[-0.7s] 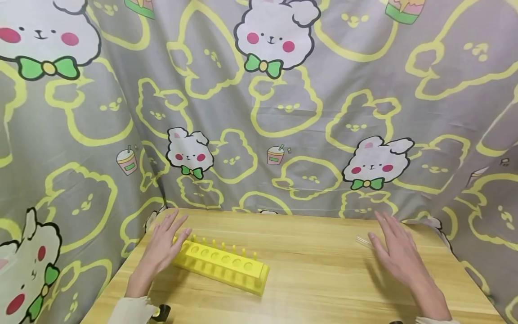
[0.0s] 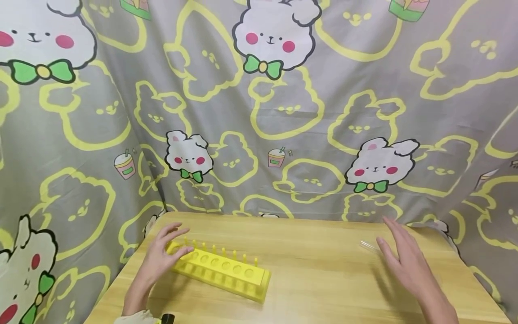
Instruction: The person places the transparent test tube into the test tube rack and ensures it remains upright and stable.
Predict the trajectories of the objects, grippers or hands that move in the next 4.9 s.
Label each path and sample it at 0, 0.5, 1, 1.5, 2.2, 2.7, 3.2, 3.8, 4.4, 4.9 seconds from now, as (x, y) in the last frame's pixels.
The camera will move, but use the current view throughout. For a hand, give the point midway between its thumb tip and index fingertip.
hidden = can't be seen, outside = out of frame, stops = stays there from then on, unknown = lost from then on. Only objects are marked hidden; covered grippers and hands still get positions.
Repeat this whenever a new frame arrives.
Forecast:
left hand: (189, 240) (185, 253) stops
right hand: (384, 227) (380, 228) (379, 227) (370, 229) (354, 233) (342, 237) (331, 241) (318, 247) (301, 251) (283, 256)

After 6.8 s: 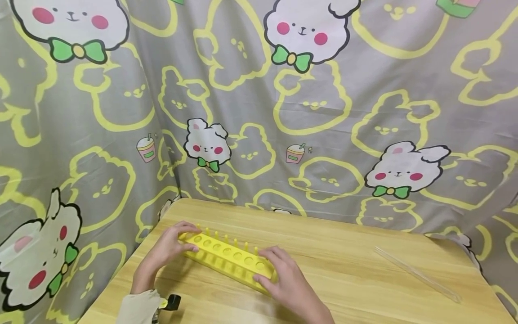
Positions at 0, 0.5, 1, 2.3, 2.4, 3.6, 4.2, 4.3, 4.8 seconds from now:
yellow test tube rack: (229, 260) (229, 260) (229, 260) (230, 260) (230, 260) (237, 258) (240, 258) stops
left hand: (199, 242) (199, 242) (199, 241) (200, 242) (200, 242) (206, 243) (208, 243) stops
right hand: (255, 268) (256, 269) (256, 269) (258, 269) (258, 269) (266, 266) (270, 266) stops

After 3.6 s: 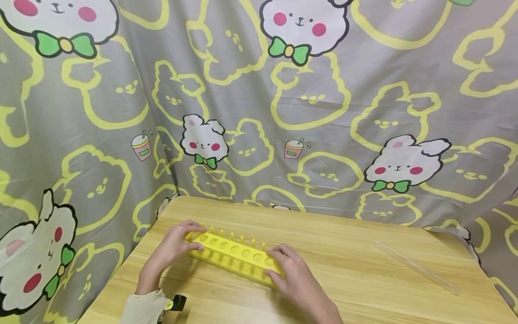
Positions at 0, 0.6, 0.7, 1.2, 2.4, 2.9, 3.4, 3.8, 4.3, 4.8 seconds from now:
yellow test tube rack: (236, 257) (239, 256) (239, 256) (242, 256) (253, 254) (256, 253) (262, 252) (269, 251) (279, 250) (288, 248)
left hand: (204, 241) (207, 241) (207, 242) (210, 242) (221, 242) (225, 241) (228, 242) (235, 242) (245, 241) (255, 237)
right hand: (265, 264) (269, 264) (270, 263) (273, 263) (286, 259) (291, 258) (297, 256) (303, 255) (313, 253) (323, 250)

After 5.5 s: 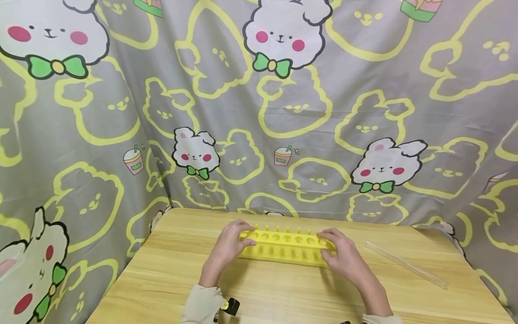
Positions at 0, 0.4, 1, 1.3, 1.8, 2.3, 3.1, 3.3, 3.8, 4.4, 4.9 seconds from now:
right hand: (321, 245) (323, 241) (324, 239) (327, 237) (352, 233) (368, 235) (385, 245) (385, 247) (388, 250) (394, 255) (394, 255)

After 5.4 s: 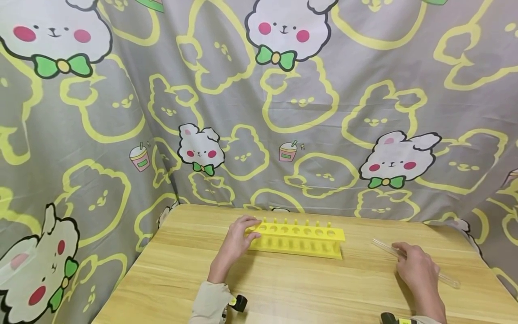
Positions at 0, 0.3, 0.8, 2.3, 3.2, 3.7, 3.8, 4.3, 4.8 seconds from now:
transparent test tube: (415, 262) (415, 263) (416, 264) (416, 246) (412, 239) (410, 232) (410, 230) (406, 226) (401, 221)
right hand: (402, 253) (400, 253) (404, 250) (415, 234) (416, 227) (416, 220) (415, 220) (415, 217) (407, 217)

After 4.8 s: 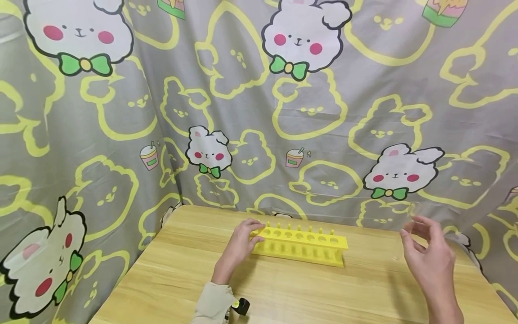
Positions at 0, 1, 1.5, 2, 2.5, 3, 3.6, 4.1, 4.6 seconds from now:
transparent test tube: (406, 229) (388, 221) (383, 219) (377, 218) (369, 216) (361, 216) (353, 215) (349, 215) (344, 214)
right hand: (412, 226) (395, 217) (389, 214) (382, 215) (374, 213) (366, 211) (360, 211) (356, 211) (351, 210)

